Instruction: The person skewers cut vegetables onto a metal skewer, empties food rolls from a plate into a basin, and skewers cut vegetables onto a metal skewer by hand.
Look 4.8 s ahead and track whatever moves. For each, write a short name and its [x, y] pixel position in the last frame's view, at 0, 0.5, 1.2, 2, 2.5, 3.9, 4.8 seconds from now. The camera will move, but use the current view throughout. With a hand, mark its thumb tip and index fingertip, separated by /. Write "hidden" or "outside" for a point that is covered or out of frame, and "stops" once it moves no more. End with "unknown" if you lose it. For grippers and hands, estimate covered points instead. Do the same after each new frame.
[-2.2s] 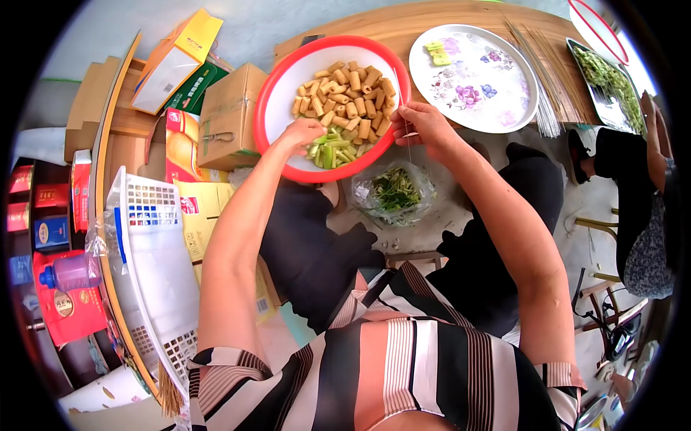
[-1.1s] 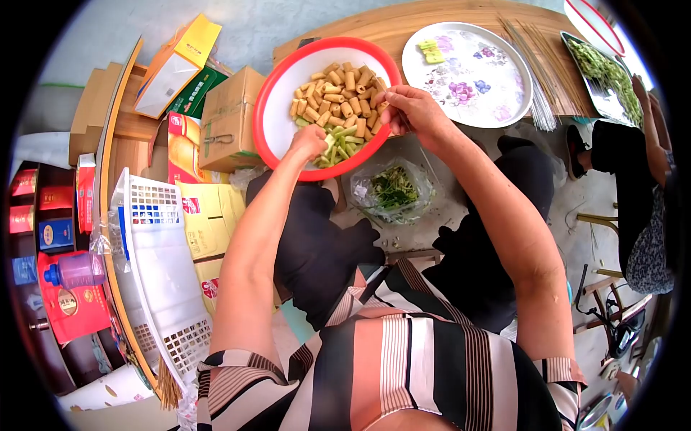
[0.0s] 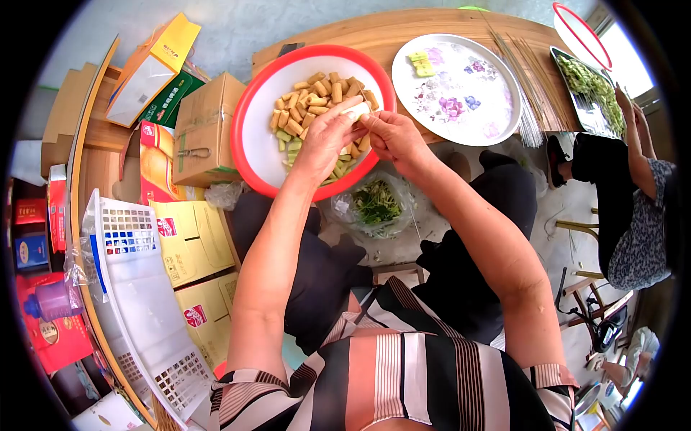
thin metal skewer: [393, 178] [392, 192] [391, 190] [394, 191] [390, 172] [402, 170] [400, 162]
thick pale green vegetable piece: [355, 111] [328, 101] [329, 99] [330, 101] [334, 104] [371, 113] [367, 122]
left hand: [348, 111]/[360, 100] [313, 103]/[322, 96] [314, 101]/[323, 96] [315, 102]/[324, 98] [319, 106]/[329, 101] [324, 143]/[323, 141] [330, 169]/[335, 169]
right hand: [368, 115]/[364, 128] [362, 141]/[353, 152] [361, 139]/[353, 149] [363, 141]/[353, 150] [361, 139]/[352, 146] [380, 126]/[369, 135] [380, 135]/[368, 146]

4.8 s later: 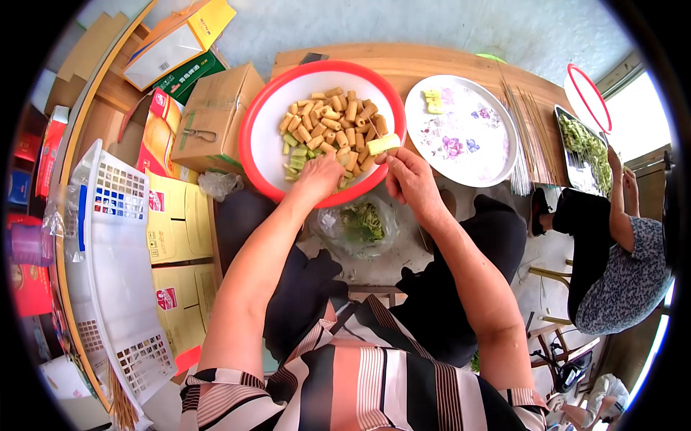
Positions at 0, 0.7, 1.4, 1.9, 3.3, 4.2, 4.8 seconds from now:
thin metal skewer: [405, 185] [400, 192] [395, 199] [402, 159] [356, 119] [335, 130] [359, 142]
thick pale green vegetable piece: [383, 143] [377, 150] [365, 159] [380, 149] [359, 121] [322, 102] [356, 125]
short pale green vegetable piece: hidden [342, 130] [328, 111] [327, 108] hidden hidden hidden
left hand: [331, 181]/[336, 182] [338, 129]/[341, 126] [319, 115]/[321, 110] [317, 114]/[321, 106] [349, 124]/[354, 125] [315, 107]/[317, 106] [348, 128]/[350, 126]
right hand: [392, 157]/[378, 166] [386, 164]/[377, 173] [378, 174]/[370, 181] [392, 161]/[385, 152] [383, 138]/[380, 144] [363, 181]/[362, 185] [368, 165]/[364, 167]

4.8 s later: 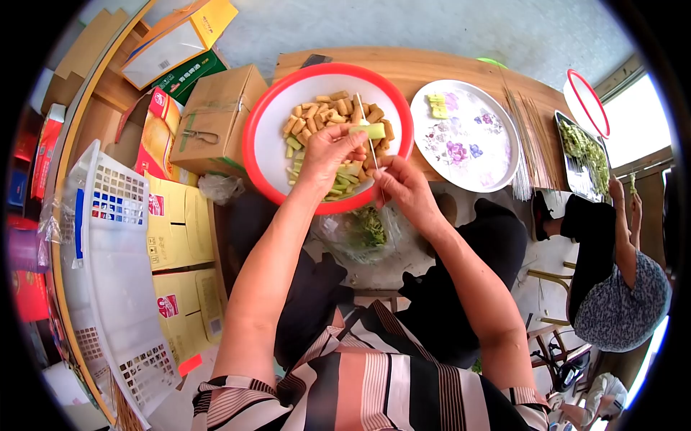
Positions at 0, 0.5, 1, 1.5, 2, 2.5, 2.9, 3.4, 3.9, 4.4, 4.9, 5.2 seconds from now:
thin metal skewer: [371, 149] [406, 172] [409, 198] [411, 201] [410, 202] [411, 200] [410, 197] [408, 191] [416, 187] [430, 192] [428, 194] [416, 201]
thick pale green vegetable piece: [368, 131] [384, 130] [376, 150] [375, 154] [374, 155] [375, 153] [374, 151] [380, 143] [392, 138] [403, 140] [399, 145] [383, 156]
short pale green vegetable piece: hidden [358, 120] [344, 114] [350, 114] [350, 114] [357, 120] [356, 120] [376, 131] [387, 125] [399, 125] [395, 133] [378, 143]
green and white vegetable stalk piece: hidden hidden hidden hidden hidden hidden hidden hidden hidden hidden [355, 139] [354, 123]
left hand: [360, 133]/[361, 132] [351, 121]/[361, 118] [336, 120]/[338, 111] [337, 120]/[338, 116] [337, 120]/[336, 117] [346, 124]/[344, 120] [347, 126]/[346, 122] [348, 126]/[358, 125] [340, 124]/[338, 137] [338, 170]/[339, 164] [350, 147]/[343, 142] [344, 129]/[343, 127]
right hand: [380, 172]/[376, 174] [398, 153]/[390, 156] [395, 173]/[383, 171] [393, 176]/[381, 174] [392, 175]/[381, 174] [394, 174]/[382, 172] [393, 173]/[381, 171] [396, 164]/[384, 163] [407, 158]/[393, 158] [418, 163]/[404, 160] [414, 167]/[402, 166] [399, 175]/[388, 177]

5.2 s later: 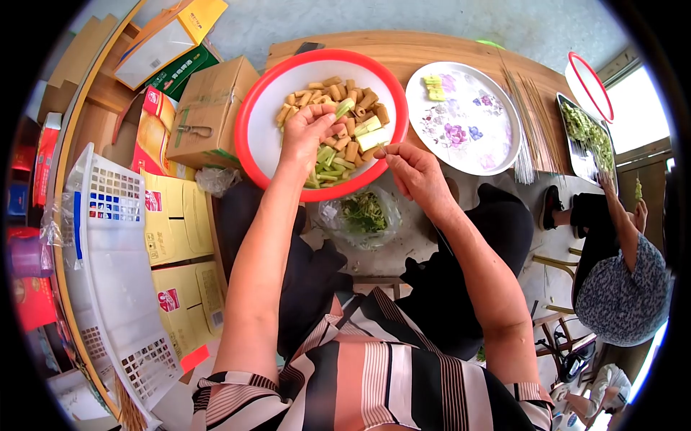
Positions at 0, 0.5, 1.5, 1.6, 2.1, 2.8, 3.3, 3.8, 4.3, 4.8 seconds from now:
thin metal skewer: [409, 184] [402, 189] [402, 188] [401, 188] [401, 188] [400, 188] [400, 188] [397, 189] [397, 188] [391, 181]
thick pale green vegetable piece: [373, 139] [361, 148] [362, 145] [362, 146] [362, 145] [362, 145] [363, 147] [361, 148] [361, 148] [359, 142]
short pale green vegetable piece: [367, 126] [355, 135] [356, 133] [356, 133] [356, 133] [356, 133] [357, 134] [355, 136] [355, 135] [354, 130]
green and white vegetable stalk piece: [343, 108] [335, 109] [337, 107] [337, 107] [337, 107] [337, 107] [338, 108] [337, 109] [340, 113] [352, 119]
left hand: [334, 114]/[333, 112] [322, 111]/[320, 107] [324, 109]/[322, 107] [325, 109]/[322, 108] [325, 109]/[321, 108] [325, 108]/[320, 107] [326, 110]/[320, 107] [324, 112]/[319, 108] [328, 117]/[321, 111] [343, 122]/[334, 115]
right hand: [390, 158]/[379, 160] [380, 167]/[371, 168] [381, 165]/[371, 166] [381, 165]/[371, 166] [381, 164]/[371, 165] [381, 164]/[371, 165] [381, 165]/[371, 167] [378, 167]/[368, 168] [378, 167]/[367, 166] [373, 157]/[362, 157]

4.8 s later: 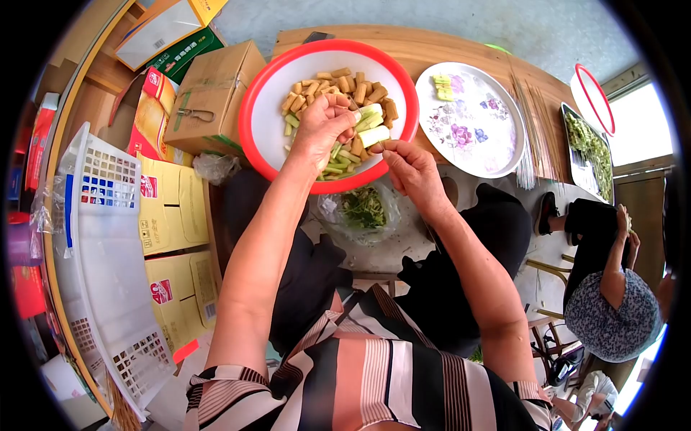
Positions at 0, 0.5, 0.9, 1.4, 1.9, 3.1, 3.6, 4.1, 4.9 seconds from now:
thin metal skewer: [404, 178] [403, 172] [400, 171] [400, 169] [390, 166] [407, 166] [423, 176] [427, 185] [412, 189]
thick pale green vegetable piece: [374, 136] [377, 129] [374, 129] [374, 125] [368, 124] [385, 123] [400, 132] [401, 143] [380, 149]
short pale green vegetable piece: [369, 123] [373, 117] [371, 115] [368, 113] [364, 110] [382, 109] [394, 118] [395, 129] [373, 137]
green and white vegetable stalk piece: [367, 112] [371, 105] [365, 105] [363, 103] [352, 99] [375, 96] [389, 105] [389, 115] [366, 124]
small green vegetable piece: hidden hidden hidden hidden hidden hidden hidden [342, 120] [343, 101]
left hand: [357, 114]/[348, 106] [359, 104]/[363, 110] [368, 117]/[367, 103] [368, 111]/[370, 99] [353, 98]/[350, 98] [329, 97]/[332, 95] [332, 149]/[331, 143] [339, 126]/[340, 119] [331, 102]/[337, 97]
right hand: [387, 153]/[375, 151] [389, 149]/[379, 146] [386, 149]/[378, 147] [386, 147]/[378, 148] [371, 143]/[362, 147] [396, 137]/[385, 145] [409, 144]/[399, 153] [410, 157]/[403, 167] [392, 165]/[386, 170]

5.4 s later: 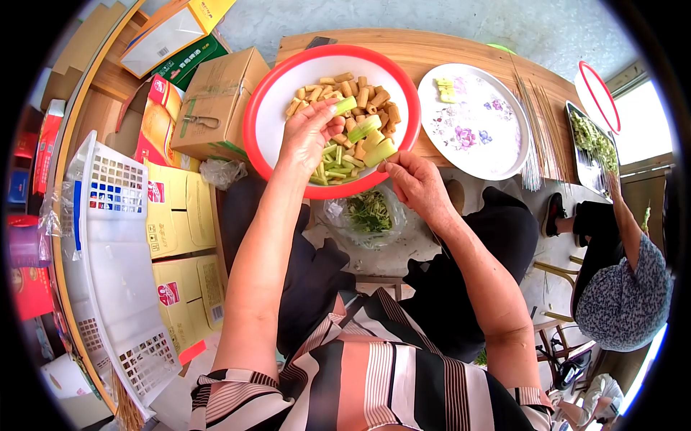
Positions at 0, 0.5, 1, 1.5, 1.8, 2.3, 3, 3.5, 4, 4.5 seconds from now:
thin metal skewer: [411, 192] [410, 191] [409, 191] [405, 190] [403, 189] [401, 184] [388, 177] [389, 170] [414, 148] [469, 148]
thick pale green vegetable piece: [379, 152] [378, 152] [376, 153] [374, 151] [373, 150] [373, 145] [354, 133] [355, 127] [389, 108] [452, 104]
short pale green vegetable piece: [371, 140] [370, 140] [369, 140] [366, 138] [365, 137] [365, 133] [348, 120] [350, 115] [384, 95] [451, 95]
green and white vegetable stalk piece: [364, 128] [363, 128] [362, 128] [360, 127] [358, 126] [358, 125] [346, 109] [342, 108] [379, 87] [447, 87]
small green vegetable piece: [344, 105] [344, 104] [346, 104] [347, 108] [346, 108] [352, 113] [334, 104] [334, 98] [374, 78] [444, 80]
left hand: [331, 107]/[337, 102] [332, 107]/[337, 102] [334, 108]/[338, 102] [335, 111]/[339, 105] [337, 112]/[341, 107] [341, 117]/[346, 111] [340, 109]/[339, 97] [347, 113]/[336, 94] [324, 107]/[328, 101] [340, 106]/[348, 103]

